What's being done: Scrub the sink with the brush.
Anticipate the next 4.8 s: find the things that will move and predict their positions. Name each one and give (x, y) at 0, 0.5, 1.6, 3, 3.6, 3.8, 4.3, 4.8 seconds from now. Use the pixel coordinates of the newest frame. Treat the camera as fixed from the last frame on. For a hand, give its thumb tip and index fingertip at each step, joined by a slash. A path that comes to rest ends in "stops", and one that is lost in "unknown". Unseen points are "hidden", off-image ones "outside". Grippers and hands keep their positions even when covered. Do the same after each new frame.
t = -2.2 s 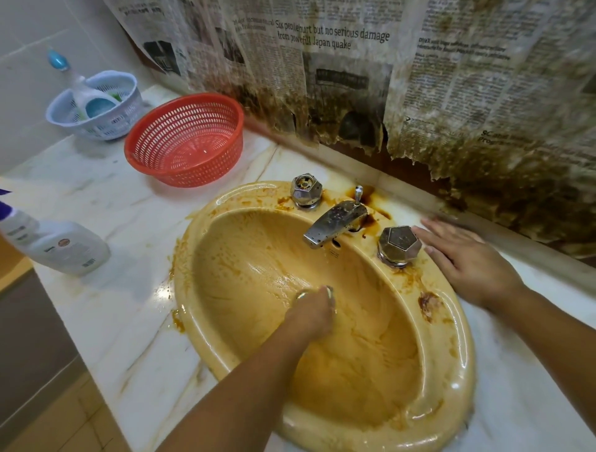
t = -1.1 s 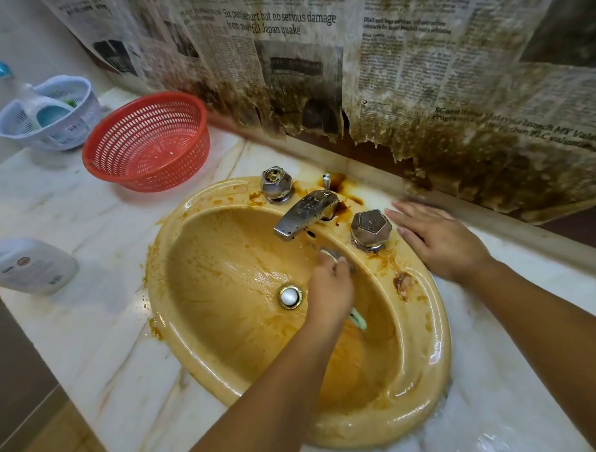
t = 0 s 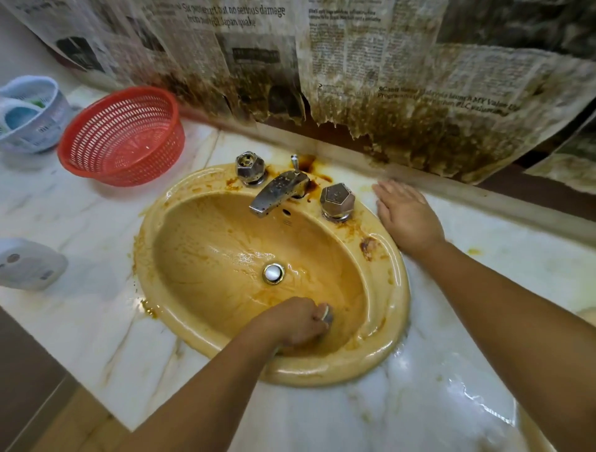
light green scrub brush: (323, 318) (346, 317) (363, 215) (392, 258) (391, 294) (382, 345) (384, 338) (387, 345)
left hand: (326, 320)/(315, 324) (354, 320)/(358, 295) (338, 227)/(360, 199) (382, 267)/(392, 244) (382, 303)/(397, 274) (377, 362)/(398, 329) (380, 353)/(392, 316) (363, 356)/(405, 321)
right hand: (381, 201)/(377, 186) (418, 288)/(417, 262) (419, 299)/(412, 269) (418, 299)/(412, 269) (415, 339)/(419, 305) (400, 371)/(413, 335) (399, 373)/(414, 336) (397, 385)/(413, 345)

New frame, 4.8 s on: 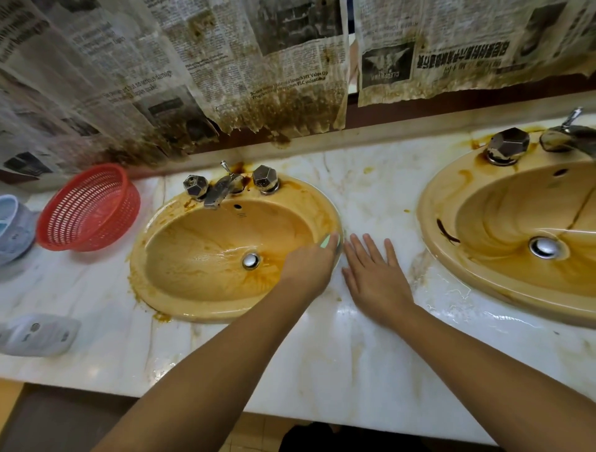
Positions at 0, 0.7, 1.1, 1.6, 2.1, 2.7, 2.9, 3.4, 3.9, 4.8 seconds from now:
light green scrub brush: (327, 243) (336, 274) (304, 277) (304, 281) (298, 285) (217, 309) (279, 297) (222, 302) (182, 308) (185, 311)
left hand: (315, 258)/(331, 223) (335, 278)/(339, 253) (302, 287)/(305, 260) (298, 293)/(309, 265) (293, 304)/(300, 270) (218, 326)/(208, 293) (287, 317)/(278, 282) (221, 317)/(213, 288) (185, 322)/(174, 296) (185, 328)/(187, 297)
right hand: (347, 268)/(351, 242) (343, 280)/(350, 253) (330, 294)/(341, 267) (324, 299)/(337, 270) (315, 306)/(321, 272) (309, 314)/(315, 278) (306, 319)/(310, 280) (305, 320)/(306, 281) (275, 328)/(299, 288) (201, 356)/(217, 319)

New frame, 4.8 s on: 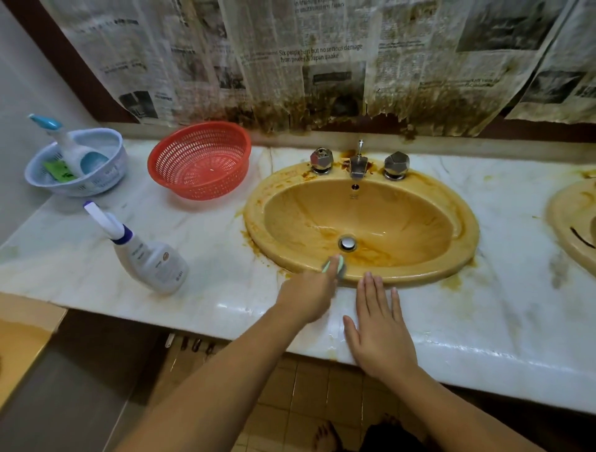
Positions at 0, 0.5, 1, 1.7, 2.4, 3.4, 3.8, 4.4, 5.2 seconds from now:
light green scrub brush: (333, 267) (282, 248) (307, 259) (279, 245) (269, 239) (255, 234) (261, 219) (251, 216) (258, 212)
left hand: (334, 283)/(335, 254) (285, 258)/(281, 234) (313, 270)/(307, 242) (280, 257)/(280, 232) (265, 248)/(276, 228) (252, 229)/(255, 227) (257, 223)/(254, 220) (227, 224)/(232, 221) (230, 224)/(226, 212)
right hand: (348, 314)/(365, 280) (351, 317)/(370, 282) (339, 329)/(338, 294) (294, 302)/(287, 282) (263, 295)/(268, 272) (258, 219)/(254, 215) (260, 226)/(269, 209) (255, 214)/(249, 209) (263, 210)/(265, 213)

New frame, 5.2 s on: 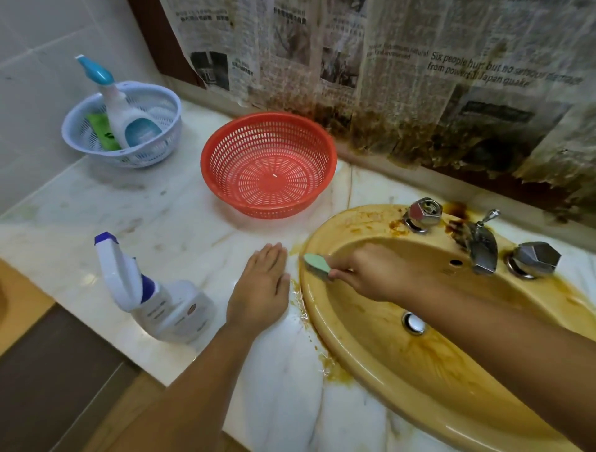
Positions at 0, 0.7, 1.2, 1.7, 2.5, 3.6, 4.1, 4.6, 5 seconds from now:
light green scrub brush: (322, 267) (338, 306) (347, 335) (330, 254) (356, 218) (380, 220) (371, 232) (383, 221) (380, 204)
left hand: (283, 271)/(281, 246) (284, 274)/(283, 248) (284, 277)/(286, 253) (288, 248)/(299, 231) (301, 243)/(317, 219) (327, 221)/(329, 206) (346, 197)/(349, 195) (356, 194)/(365, 186) (357, 192)/(364, 184)
right hand: (331, 269)/(330, 267) (347, 312)/(343, 300) (354, 351)/(351, 328) (333, 260)/(335, 248) (367, 226)/(367, 226) (385, 227)/(387, 225) (377, 239)/(375, 232) (386, 229)/(390, 218) (394, 215)/(392, 196)

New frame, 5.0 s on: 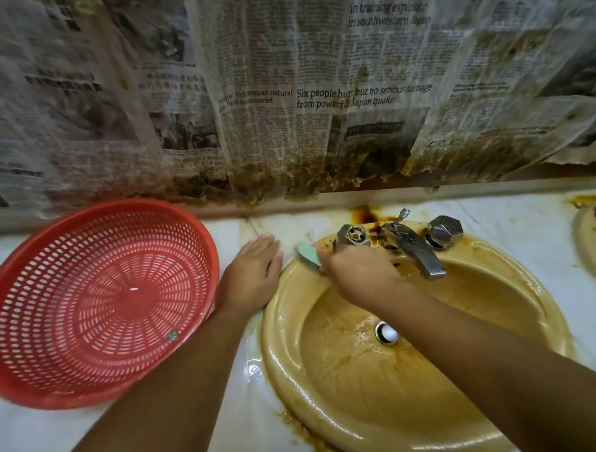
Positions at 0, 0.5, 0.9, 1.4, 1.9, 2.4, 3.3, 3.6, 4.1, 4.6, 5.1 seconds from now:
light green scrub brush: (311, 255) (317, 250) (321, 257) (328, 252) (338, 264) (333, 258) (359, 232) (365, 233) (368, 232) (365, 242) (374, 252)
left hand: (276, 251)/(276, 236) (276, 252)/(275, 237) (276, 252)/(275, 238) (276, 253)/(276, 237) (275, 252)/(276, 238) (274, 254)/(276, 240) (283, 257)/(279, 239) (292, 250)/(291, 235) (307, 239)/(314, 226) (301, 240)/(313, 227) (301, 241)/(313, 228)
right hand: (333, 262)/(317, 241) (344, 265)/(327, 242) (341, 278)/(333, 254) (350, 271)/(336, 245) (354, 280)/(341, 253) (345, 273)/(337, 255) (374, 236)/(371, 229) (375, 237)/(369, 224) (378, 238)/(373, 221) (367, 250)/(367, 247) (375, 262)/(376, 256)

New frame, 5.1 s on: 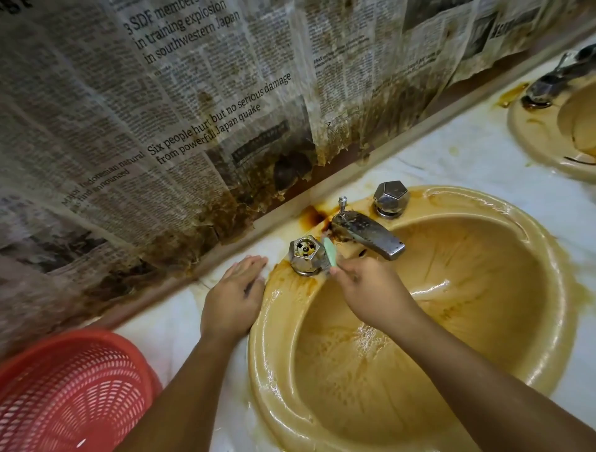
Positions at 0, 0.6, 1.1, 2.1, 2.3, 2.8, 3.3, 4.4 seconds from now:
light green scrub brush: (331, 254) (325, 244) (337, 265) (309, 257) (304, 244) (311, 230) (327, 239) (327, 266)
right hand: (335, 266)/(335, 256) (330, 249)/(331, 237) (346, 269)/(348, 279) (322, 280)/(318, 253) (315, 255)/(310, 234) (311, 227)/(326, 233) (323, 234)/(332, 244) (329, 274)/(329, 260)

